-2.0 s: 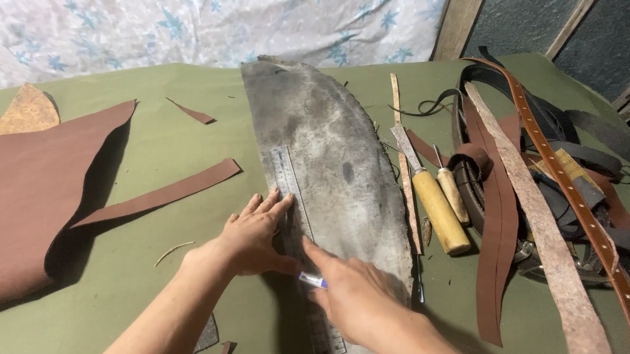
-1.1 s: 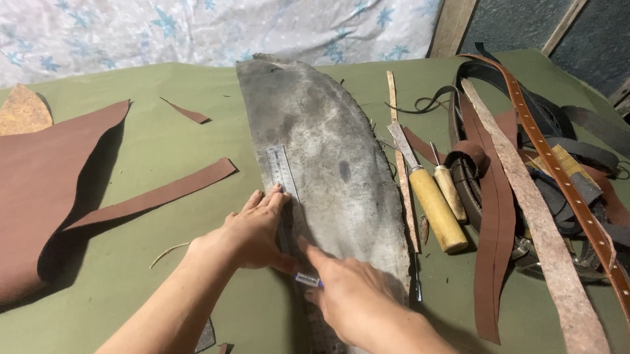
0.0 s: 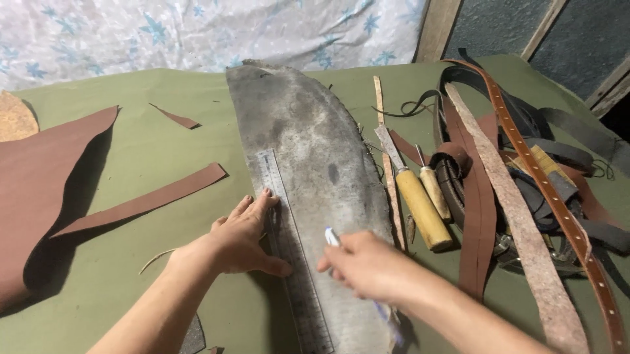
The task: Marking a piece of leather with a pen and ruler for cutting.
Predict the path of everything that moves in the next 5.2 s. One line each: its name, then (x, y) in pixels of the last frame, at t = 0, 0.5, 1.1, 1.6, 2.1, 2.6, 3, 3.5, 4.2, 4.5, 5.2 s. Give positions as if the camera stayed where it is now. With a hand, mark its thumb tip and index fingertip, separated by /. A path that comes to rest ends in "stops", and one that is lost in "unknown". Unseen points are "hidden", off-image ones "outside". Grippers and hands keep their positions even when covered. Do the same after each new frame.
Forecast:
blue and white pen: (362, 283) (322, 269) stops
left hand: (287, 275)/(271, 194) (289, 276)/(276, 194) (288, 274)/(276, 195) (288, 275)/(277, 196) (288, 269)/(268, 192) (286, 262)/(276, 196) (287, 261)/(275, 196) (280, 246)/(258, 182) (228, 213)/(241, 195) (284, 251)/(268, 195) (274, 243)/(269, 196)
right hand: (325, 254)/(319, 276) (297, 308)/(322, 278) (295, 310)/(322, 276) stops

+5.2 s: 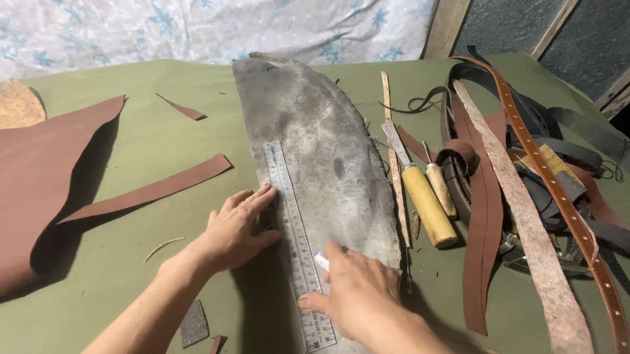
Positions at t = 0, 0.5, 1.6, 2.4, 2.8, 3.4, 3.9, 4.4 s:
blue and white pen: (324, 263) (324, 263) (323, 270) (305, 133) (297, 131) (294, 130) (293, 130) (291, 135)
left hand: (278, 236)/(274, 189) (279, 235)/(268, 188) (289, 218)/(276, 156) (289, 222)/(274, 160) (294, 221)/(278, 162) stops
right hand: (297, 304)/(324, 273) (297, 303)/(327, 273) (298, 305)/(332, 258) (306, 127)/(302, 128) (295, 127)/(290, 128) (293, 126)/(289, 134) stops

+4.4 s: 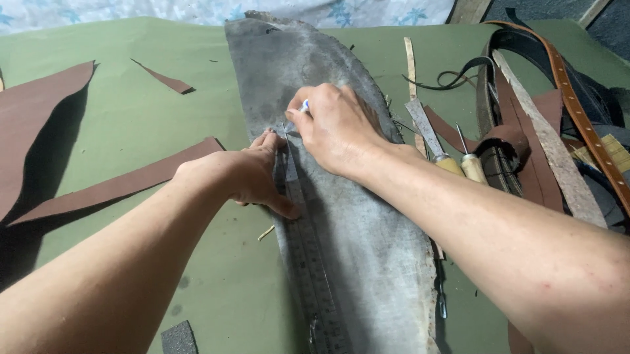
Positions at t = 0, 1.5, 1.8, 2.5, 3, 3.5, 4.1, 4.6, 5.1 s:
blue and white pen: (297, 115) (325, 202) (333, 228) (300, 120) (295, 121) (298, 131) (316, 146) (300, 117) (304, 137)
left hand: (300, 221)/(281, 148) (294, 215)/(275, 135) (292, 215)/(276, 136) (298, 227)/(276, 148) stops
right hand: (298, 108)/(295, 116) (314, 208)/(313, 216) (319, 233)/(326, 240) (297, 122)/(287, 121) (297, 123)/(286, 123) (293, 136)/(287, 137) (305, 158)/(295, 166) (299, 118)/(291, 120) (301, 149)/(294, 155)

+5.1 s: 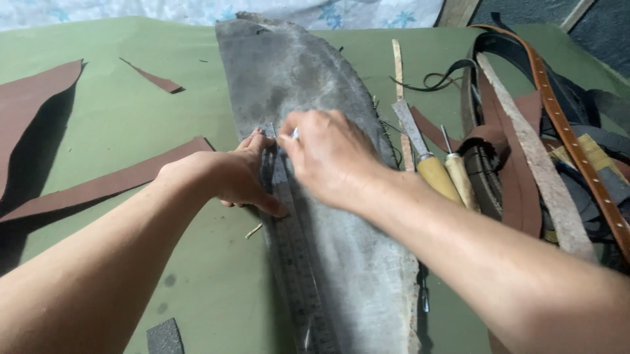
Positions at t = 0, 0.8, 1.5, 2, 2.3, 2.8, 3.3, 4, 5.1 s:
blue and white pen: (293, 135) (401, 215) (385, 255) (366, 193) (346, 127) (322, 177) (301, 181) (315, 237) (416, 317)
left hand: (286, 224)/(269, 146) (273, 212)/(268, 137) (283, 214)/(275, 165) (294, 236)/(279, 173) (298, 255)/(277, 175) (296, 258)/(276, 175) (302, 261)/(280, 174) (298, 250)/(274, 175) (296, 256)/(277, 174)
right hand: (290, 146)/(283, 153) (314, 227)/(299, 238) (315, 293)/(293, 244) (313, 246)/(324, 272) (326, 124)/(337, 174) (306, 174)/(299, 198) (294, 173)/(285, 196) (305, 236)/(292, 262) (303, 302)/(325, 313)

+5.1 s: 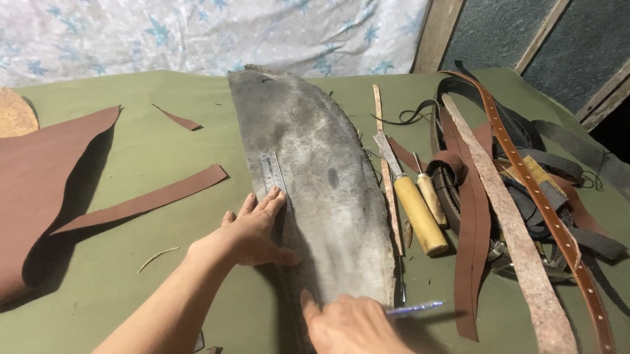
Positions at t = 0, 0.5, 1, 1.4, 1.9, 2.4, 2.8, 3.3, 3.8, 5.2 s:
blue and white pen: (399, 312) (401, 325) (406, 320) (347, 196) (324, 236) (327, 237) (322, 259) (329, 303) (346, 228) (382, 326)
left hand: (296, 262)/(280, 195) (299, 268)/(286, 209) (293, 294)/(284, 212) (293, 294)/(281, 213) (294, 293)/(281, 213) (295, 295)/(281, 212) (296, 294)/(280, 213) (292, 293)/(282, 212) (294, 295)/(281, 212) (296, 296)/(288, 210)
right hand: (302, 300)/(322, 314) (322, 337)/(302, 288) (337, 323)/(323, 320) (328, 195)/(326, 233) (304, 235)/(304, 262) (306, 232)/(305, 257) (304, 263)/(298, 283) (304, 302)/(303, 318) (333, 243)/(334, 252) (326, 338)/(318, 314)

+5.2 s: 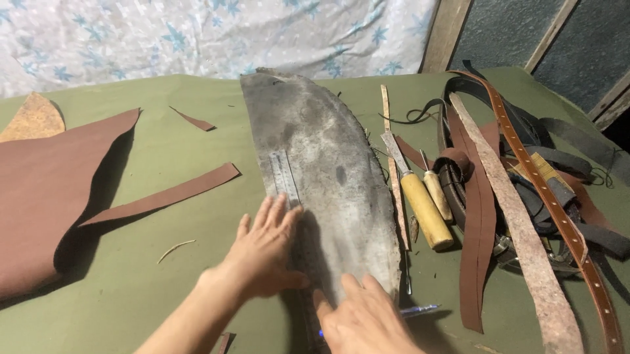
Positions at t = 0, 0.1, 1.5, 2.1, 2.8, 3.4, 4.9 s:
blue and white pen: (389, 317) (390, 319) (344, 253) (340, 265) (341, 289) (345, 326) (321, 243)
left hand: (306, 287)/(298, 205) (315, 276)/(304, 230) (313, 331)/(297, 230) (314, 330)/(297, 231) stops
right hand: (335, 327)/(327, 304) (340, 331)/(319, 296) (323, 255)/(328, 284) (317, 260)/(324, 287) (320, 282)/(335, 307) (324, 317)/(337, 327) (315, 271)/(301, 252)

